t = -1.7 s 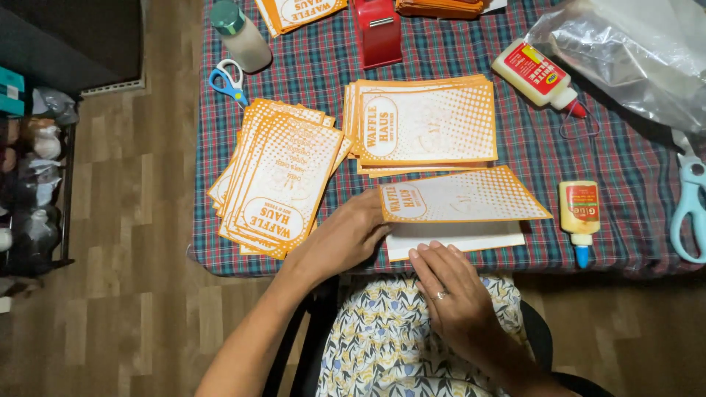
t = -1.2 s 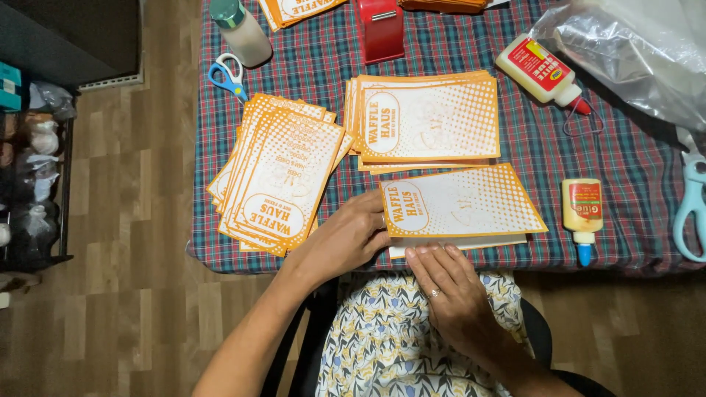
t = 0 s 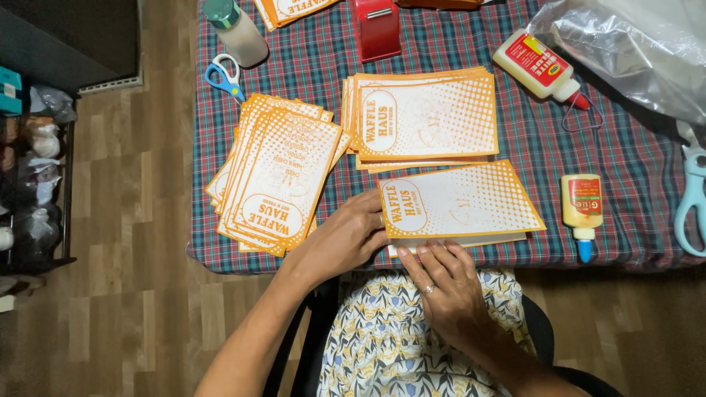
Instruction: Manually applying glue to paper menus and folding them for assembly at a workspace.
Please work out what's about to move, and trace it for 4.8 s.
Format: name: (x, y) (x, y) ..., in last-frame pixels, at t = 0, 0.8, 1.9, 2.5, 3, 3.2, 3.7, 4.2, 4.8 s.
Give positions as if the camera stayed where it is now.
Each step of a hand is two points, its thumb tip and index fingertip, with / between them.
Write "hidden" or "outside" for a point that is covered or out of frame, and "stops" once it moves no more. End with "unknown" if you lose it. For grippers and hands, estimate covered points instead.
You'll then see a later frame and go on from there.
small yellow glue bottle with blue tip: (581, 210) (581, 210) (581, 210) (581, 210) (581, 210) (581, 210) (581, 210) (581, 210) (595, 202)
orange and white folded paper menu: (458, 205) (459, 205) (459, 205) (461, 208) (459, 205) (458, 204) (454, 189) (452, 196) (445, 173)
left hand: (402, 234)/(412, 223) (405, 255)/(413, 224) (407, 253)/(421, 222) (409, 256)/(419, 215) (408, 252)/(419, 214) (406, 254)/(419, 211) (430, 222)/(431, 171) (483, 222)/(452, 227) (494, 224)/(479, 165)
right hand: (431, 271)/(402, 255) (436, 269)/(407, 254) (452, 259)/(396, 253) (495, 277)/(491, 248) (506, 269)/(483, 257) (457, 270)/(456, 247) (391, 275)/(460, 241) (599, 213)/(605, 197) (594, 207)/(608, 185)

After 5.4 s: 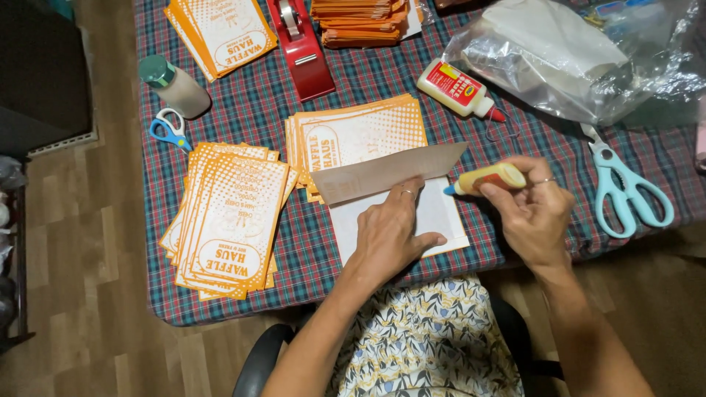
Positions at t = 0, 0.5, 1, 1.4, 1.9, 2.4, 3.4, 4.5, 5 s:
small yellow glue bottle with blue tip: (489, 179) (498, 199) (509, 224) (446, 250) (416, 249) (500, 205) stops
orange and white folded paper menu: (392, 193) (391, 194) (390, 194) (394, 194) (390, 198) (397, 225) (396, 221) (399, 225) (348, 246)
left hand: (446, 240)/(420, 181) (445, 239)/(421, 181) (445, 241)/(421, 183) (416, 214)/(418, 193) (414, 215)/(423, 209) (396, 287)/(391, 287) (367, 284)/(366, 267) (389, 241)/(360, 216) (307, 270)/(310, 249)
right hand: (484, 185)/(502, 168) (496, 204)/(508, 184) (508, 230)/(518, 210) (446, 251)/(455, 235) (425, 252)/(439, 222) (508, 204)/(506, 194) (453, 247)/(447, 234) (458, 248)/(435, 183) (448, 187)/(440, 159)

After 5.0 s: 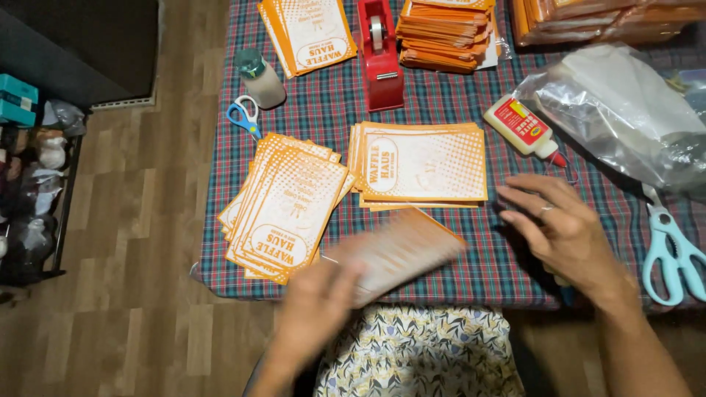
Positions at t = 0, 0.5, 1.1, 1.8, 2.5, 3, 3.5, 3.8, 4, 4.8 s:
small yellow glue bottle with blue tip: (560, 245) (560, 245) (560, 245) (560, 245) (568, 232) (543, 209) (555, 254) (547, 269) (514, 278) (557, 245)
orange and white folded paper menu: (395, 254) (278, 202) (284, 215) stops
orange and white folded paper menu: (424, 164) (432, 183) (442, 231) (448, 230) (432, 213) (434, 211) (435, 212) (436, 213) (437, 211) (437, 218)
left hand: (357, 269)/(359, 249) (333, 207)/(326, 198) (449, 268)/(444, 260) (456, 280)/(479, 262) (467, 253)/(466, 207) (474, 261)/(469, 209) (473, 261)/(467, 211) (464, 250)/(470, 214) (459, 240)/(457, 234) (473, 270)/(474, 268)
right hand: (504, 217)/(501, 190) (479, 220)/(459, 208) (494, 280)/(494, 248) (525, 257)/(501, 237) (555, 241)/(572, 222) (527, 211)/(547, 201) (539, 263)/(547, 244) (528, 276)/(540, 259) (504, 281)/(511, 265) (561, 234)/(585, 223)

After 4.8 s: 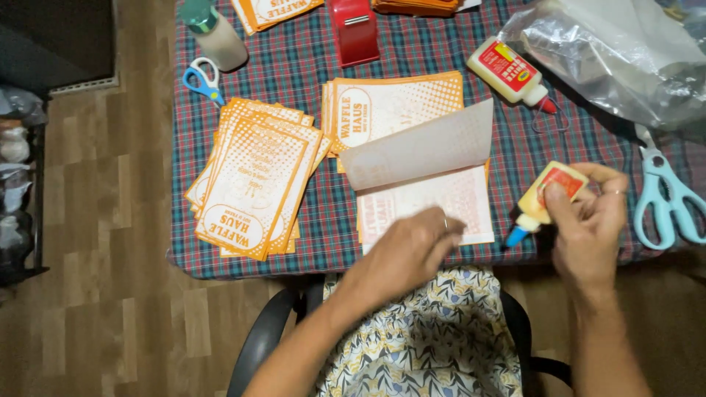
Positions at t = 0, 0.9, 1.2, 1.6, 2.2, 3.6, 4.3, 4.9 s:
small yellow glue bottle with blue tip: (548, 195) (553, 174) (553, 174) (553, 174) (553, 174) (546, 191) (586, 193) (545, 186)
orange and white folded paper menu: (420, 179) (423, 210) (423, 210) (425, 210) (423, 211) (245, 189) stops
left hand: (460, 232)/(462, 230) (382, 256)/(395, 244) (385, 256)/(396, 246) (420, 245)/(395, 255) (368, 207)/(351, 181) (403, 247)/(417, 233) (408, 211)/(417, 195) (447, 220)/(440, 218)
right hand: (551, 187)/(576, 174) (486, 250)/(475, 235) (485, 249)/(475, 235) (486, 241)/(476, 171) (482, 239)/(474, 170) (536, 213)/(561, 166) (566, 200)/(586, 185) (520, 195)/(536, 177)

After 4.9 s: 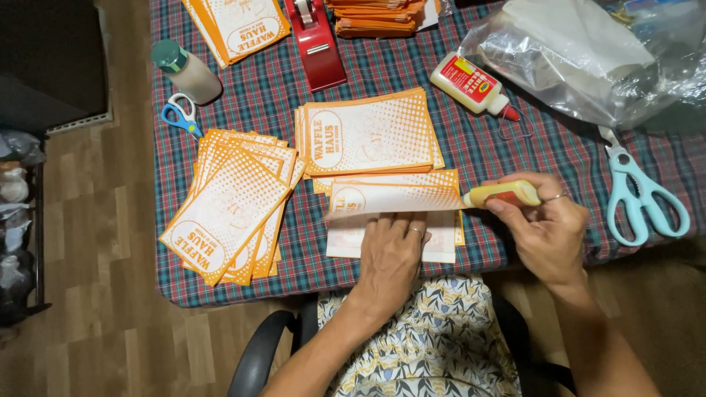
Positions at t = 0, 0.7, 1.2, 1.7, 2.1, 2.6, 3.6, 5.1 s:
small yellow glue bottle with blue tip: (502, 194) (489, 202) (491, 244) (394, 259) (383, 250) (504, 180) (510, 186) (510, 186)
orange and white folded paper menu: (393, 212) (392, 193) (392, 190) (396, 181) (396, 182) (394, 192) (395, 224) (394, 224)
left hand: (426, 230)/(418, 229) (435, 244)/(425, 189) (414, 229)/(421, 187) (401, 209)/(415, 203) (404, 209)/(416, 208) (389, 255)/(420, 231) (359, 262)/(370, 253) (336, 218)/(333, 198)
right hand: (491, 201)/(503, 183) (484, 203)/(498, 190) (482, 248)/(490, 231) (391, 262)/(393, 248) (375, 258)/(381, 234) (500, 183)/(510, 149) (444, 272)/(435, 256) (447, 259)/(444, 195)

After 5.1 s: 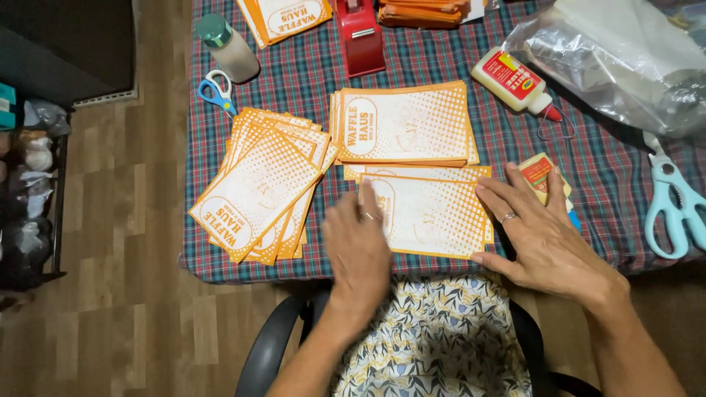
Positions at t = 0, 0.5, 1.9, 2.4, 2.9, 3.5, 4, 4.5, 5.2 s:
small yellow glue bottle with blue tip: (546, 184) (546, 184) (543, 184) (559, 188) (531, 174) (536, 212) (498, 234) (407, 239) (543, 182)
orange and white folded paper menu: (422, 216) (323, 205) (250, 193) stops
orange and white folded paper menu: hidden (430, 203) (434, 198) (425, 195) (424, 174) (421, 174) (424, 169) (425, 168) (425, 175)
left hand: (366, 205)/(366, 184) (283, 216)/(284, 233) (438, 223)/(447, 210) (458, 218)/(445, 220) (465, 223)/(458, 169) (466, 223)/(458, 171) (443, 200)/(460, 183) (433, 192)/(456, 186) (450, 243)/(465, 239)
right hand: (475, 255)/(478, 190) (464, 253)/(472, 190) (539, 203)/(561, 163) (544, 201)/(574, 180) (518, 179)/(540, 170) (524, 224)/(539, 207) (488, 243)/(495, 228) (396, 248)/(405, 231) (542, 180)/(548, 141)

